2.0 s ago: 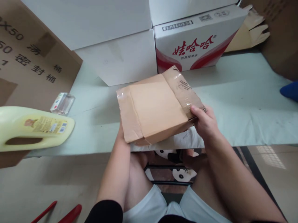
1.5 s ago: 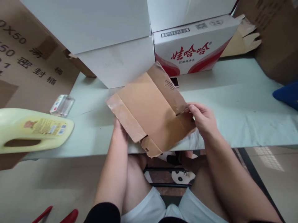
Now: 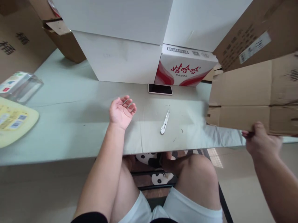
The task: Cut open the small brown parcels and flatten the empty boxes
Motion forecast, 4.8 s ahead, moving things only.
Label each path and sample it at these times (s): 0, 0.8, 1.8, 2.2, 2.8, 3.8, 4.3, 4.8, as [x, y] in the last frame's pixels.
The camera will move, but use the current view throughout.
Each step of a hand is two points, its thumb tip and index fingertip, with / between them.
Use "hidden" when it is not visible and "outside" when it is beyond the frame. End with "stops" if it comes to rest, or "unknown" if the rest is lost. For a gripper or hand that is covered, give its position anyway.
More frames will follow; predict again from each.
small brown cardboard box: [66, 41] [66, 41] [63, 44] [84, 63] [134, 109] [167, 123] [166, 122] [150, 100]
left hand: [119, 98]/[126, 98] [92, 100]/[97, 99] [62, 107]/[60, 105] [39, 122]/[41, 119] [107, 100]/[123, 105] [139, 108]/[137, 101] [137, 108]/[143, 104] [119, 99]/[124, 97]

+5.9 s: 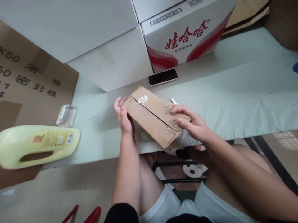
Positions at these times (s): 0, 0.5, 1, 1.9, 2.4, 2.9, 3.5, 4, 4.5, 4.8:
white utility knife: [173, 102] [173, 102] [173, 102] [187, 100] [155, 117] [158, 113] [160, 120] [162, 122] stops
left hand: [122, 107]/[121, 98] [134, 111]/[125, 101] [129, 108]/[127, 103] [135, 108]/[132, 105] [136, 107]/[135, 105] stops
right hand: [175, 120]/[170, 116] [173, 121]/[168, 116] [184, 113]/[175, 107] [185, 105]/[188, 98] [156, 143]/[143, 119] [161, 124]/[152, 116] [159, 127]/[151, 122] [160, 128]/[154, 124] [158, 126]/[155, 121] [159, 126]/[154, 121]

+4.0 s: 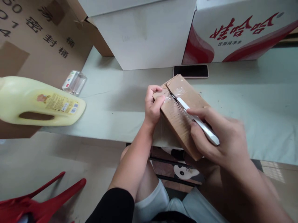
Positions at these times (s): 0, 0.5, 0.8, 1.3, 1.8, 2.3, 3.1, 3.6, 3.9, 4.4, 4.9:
white utility knife: [196, 119] [194, 118] [198, 119] [201, 120] [205, 120] [198, 121] [199, 120] [201, 119] [208, 120] [219, 117] [205, 119]
left hand: [163, 96]/[160, 93] [163, 96]/[160, 93] [163, 95]/[160, 93] [161, 96]/[160, 89] [161, 91]/[161, 91] [161, 91]/[160, 92] [162, 92]/[161, 91] [162, 92]/[162, 90] [160, 90]/[162, 95] [157, 89]/[158, 91] [156, 89]/[159, 94]
right hand: [193, 124]/[187, 118] [192, 122]/[186, 115] [195, 122]/[188, 115] [196, 126]/[188, 116] [201, 127]/[191, 117] [194, 128]/[184, 118] [195, 125]/[186, 115] [196, 126]/[187, 114] [201, 126]/[192, 115] [212, 121]/[203, 110] [199, 121]/[191, 113]

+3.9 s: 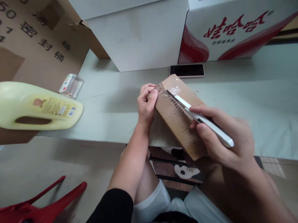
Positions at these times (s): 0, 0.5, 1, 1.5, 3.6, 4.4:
small brown cardboard box: [181, 116] [182, 117] [181, 118] [181, 118] [173, 107] [192, 90]
white utility knife: [201, 118] [212, 115] [200, 117] [192, 116] [209, 98] [209, 98]
left hand: [155, 90]/[158, 95] [153, 90]/[155, 91] [151, 90]/[155, 94] [152, 90]/[155, 93] [132, 85]/[142, 82] [157, 87]/[160, 89]
right hand: [196, 125]/[187, 114] [206, 119]/[197, 109] [194, 120]/[186, 112] [187, 121]/[180, 110] [195, 130]/[191, 111] [197, 115]/[200, 115]

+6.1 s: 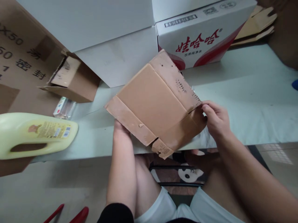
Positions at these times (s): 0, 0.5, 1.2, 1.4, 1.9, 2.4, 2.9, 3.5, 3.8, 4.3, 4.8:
small brown cardboard box: [156, 105] [159, 99] [266, 74] outside [255, 31] stops
small brown cardboard box: [74, 79] [74, 79] [74, 79] [74, 79] [74, 79] [74, 79] [78, 84] [131, 109] [146, 115] [136, 112] [141, 118]
right hand: [201, 105]/[197, 107] [193, 106]/[194, 109] unknown

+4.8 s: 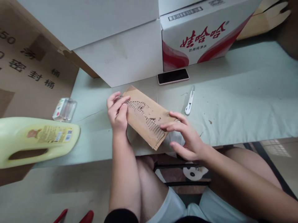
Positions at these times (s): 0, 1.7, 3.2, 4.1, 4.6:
small brown cardboard box: [147, 118] [175, 97] [161, 105] [163, 107] [162, 109]
white utility knife: [190, 101] hidden [193, 110] [196, 84] [195, 84]
left hand: [124, 103]/[127, 98] [156, 112]/[156, 126] [131, 102]/[135, 95] [132, 100]/[132, 98] [129, 100]/[131, 105]
right hand: [170, 143]/[165, 134] [193, 109]/[179, 101] [189, 112]/[191, 104] [200, 101]/[195, 97] [196, 104]/[192, 98]

